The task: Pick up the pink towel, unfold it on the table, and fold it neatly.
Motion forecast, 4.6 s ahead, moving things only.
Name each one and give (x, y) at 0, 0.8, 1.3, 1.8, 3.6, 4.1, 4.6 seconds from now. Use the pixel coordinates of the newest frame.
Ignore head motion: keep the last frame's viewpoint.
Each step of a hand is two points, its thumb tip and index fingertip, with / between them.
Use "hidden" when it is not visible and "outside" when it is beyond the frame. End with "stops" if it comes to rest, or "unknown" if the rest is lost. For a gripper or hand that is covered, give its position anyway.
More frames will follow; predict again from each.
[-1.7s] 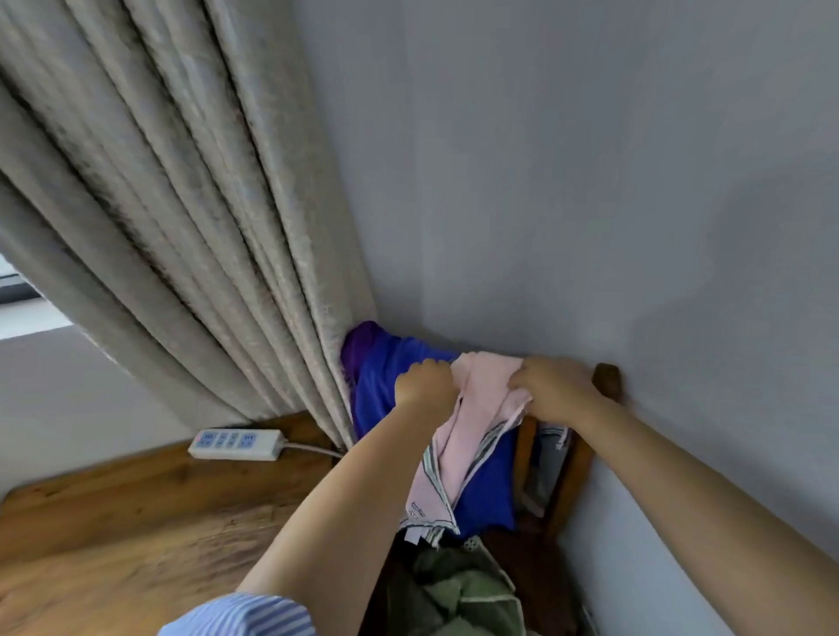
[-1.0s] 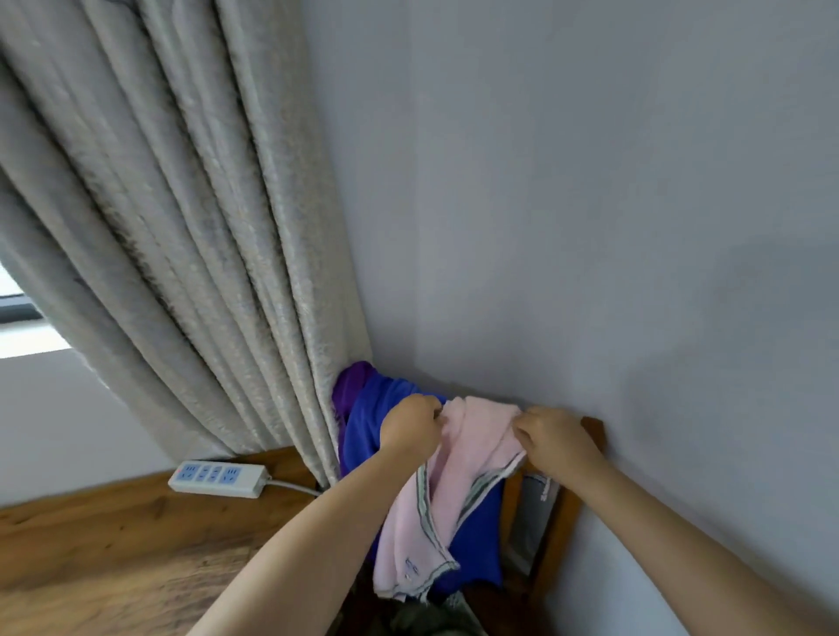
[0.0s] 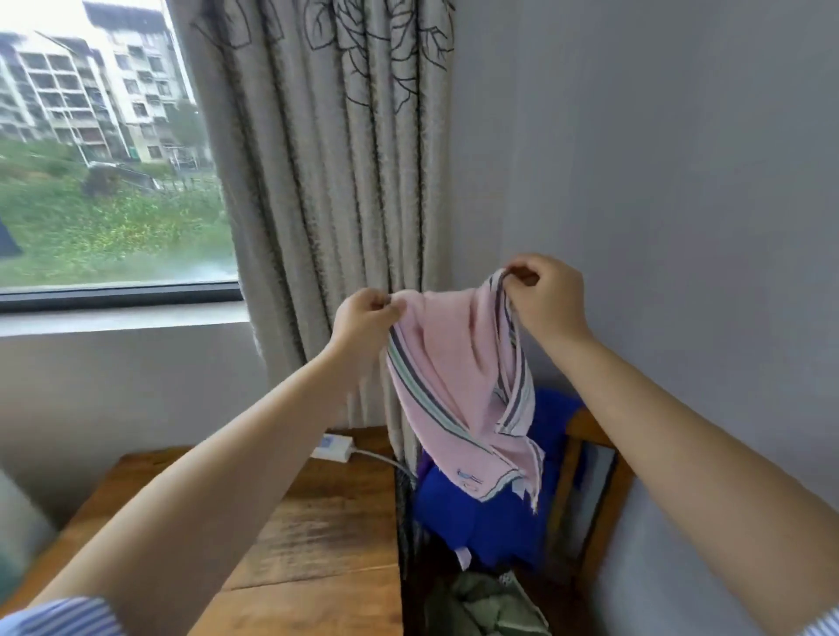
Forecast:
pink towel with striped edges: (463, 387) outside outside outside (63, 615) (65, 425) (121, 625)
left hand: (400, 304)/(396, 313) outside outside (74, 622)/(69, 624) (3, 524)/outside outside outside
right hand: (513, 275)/(499, 266) (209, 519)/(201, 515) (204, 566)/(215, 548) (196, 577)/(202, 578) (191, 459)/(169, 451) (176, 369)/(176, 362) outside

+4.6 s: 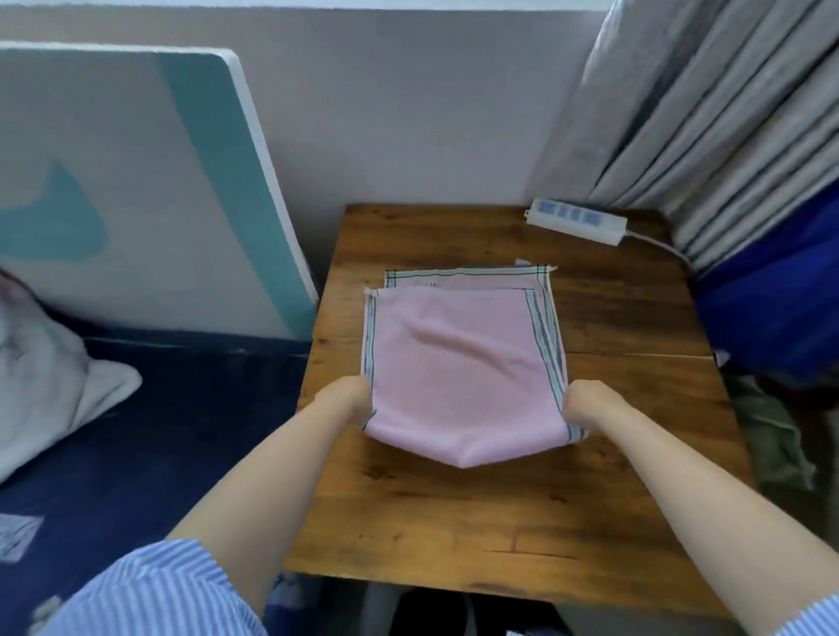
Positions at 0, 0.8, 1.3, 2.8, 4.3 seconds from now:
pink towel with striped edges: (463, 367) (474, 454) (474, 439) (475, 418) (496, 224)
left hand: (360, 404)/(356, 400) (376, 399)/(375, 396) (384, 352)/(388, 360) (355, 302)/(359, 303) (320, 203)/(336, 183)
right hand: (569, 415)/(570, 422) (552, 387)/(548, 392) (534, 360)/(527, 363) (600, 326)/(602, 336) (673, 205)/(657, 197)

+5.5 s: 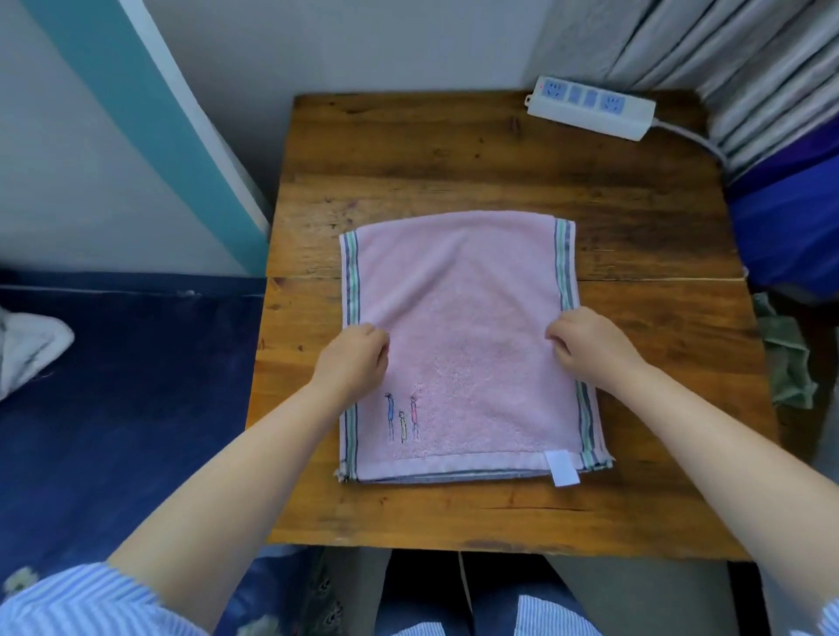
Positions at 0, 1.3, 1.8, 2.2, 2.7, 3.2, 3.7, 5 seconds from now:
pink towel with striped edges: (469, 348) (469, 348) (469, 348) (469, 348) (469, 348) (464, 338) (464, 335) (462, 396)
left hand: (384, 338)/(379, 344) (372, 227)/(359, 232) (445, 277)/(434, 244) (408, 284)/(398, 264) (412, 246)/(408, 222) (385, 232)/(387, 204) (369, 241)/(368, 243) (352, 432)/(363, 428)
right hand: (552, 335)/(546, 333) (478, 230)/(479, 196) (477, 243)/(470, 221) (461, 302)/(455, 274) (487, 244)/(487, 213) (522, 229)/(512, 190) (532, 230)/(537, 233) (579, 465)/(586, 456)

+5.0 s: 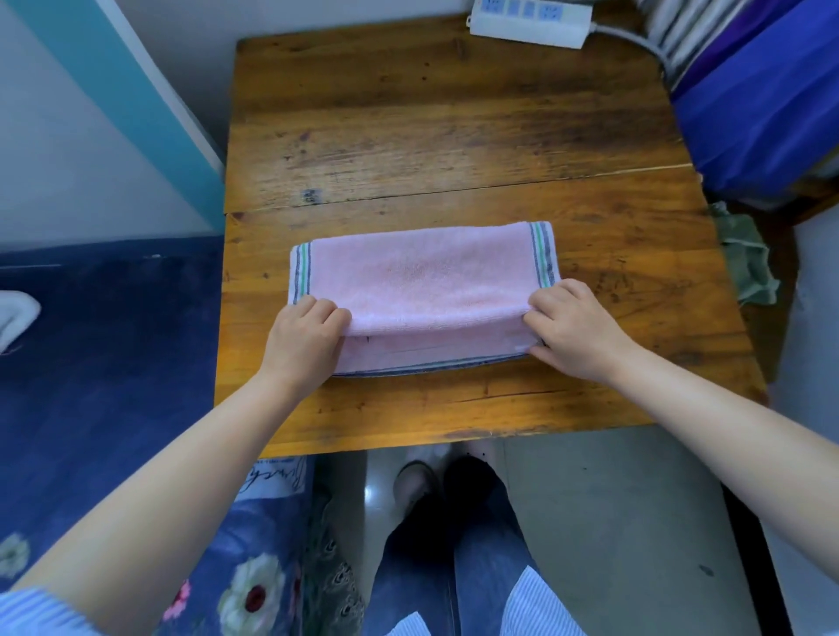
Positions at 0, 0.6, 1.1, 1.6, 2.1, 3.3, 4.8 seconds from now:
pink towel with striped edges: (426, 295) (422, 298) (430, 303) (430, 305) (434, 308) (436, 303) (368, 311)
left hand: (320, 341)/(329, 333) (314, 361)/(328, 350) (320, 376)/(332, 374) (345, 357)/(343, 364) (388, 350)/(365, 308) (424, 290)/(408, 250) (306, 401)/(312, 389)
right hand: (547, 349)/(550, 333) (552, 314)/(538, 316) (567, 362)/(553, 363) (565, 366)/(555, 366) (472, 350)/(473, 305) (518, 328)/(559, 297) (336, 364)/(330, 366)

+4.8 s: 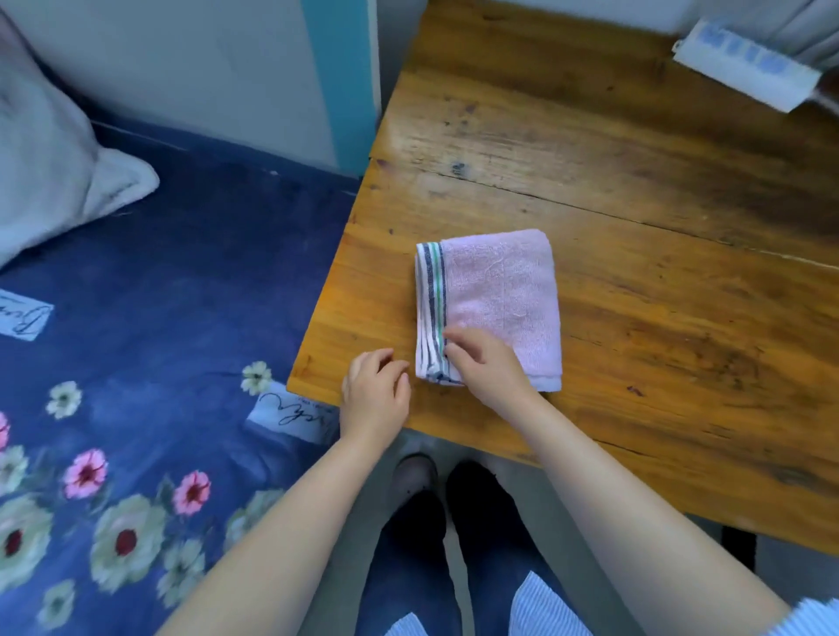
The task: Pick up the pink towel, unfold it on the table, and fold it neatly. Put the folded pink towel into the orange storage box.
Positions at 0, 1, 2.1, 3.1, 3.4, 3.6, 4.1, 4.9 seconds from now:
pink towel with striped edges: (489, 306) (486, 311) (462, 361) outside outside hidden hidden outside
left hand: (397, 369)/(401, 358) (449, 364)/(432, 321) (425, 466)/(425, 428) outside unknown
right hand: (445, 346)/(434, 344) (526, 274)/(524, 237) (526, 374)/(480, 373) outside unknown

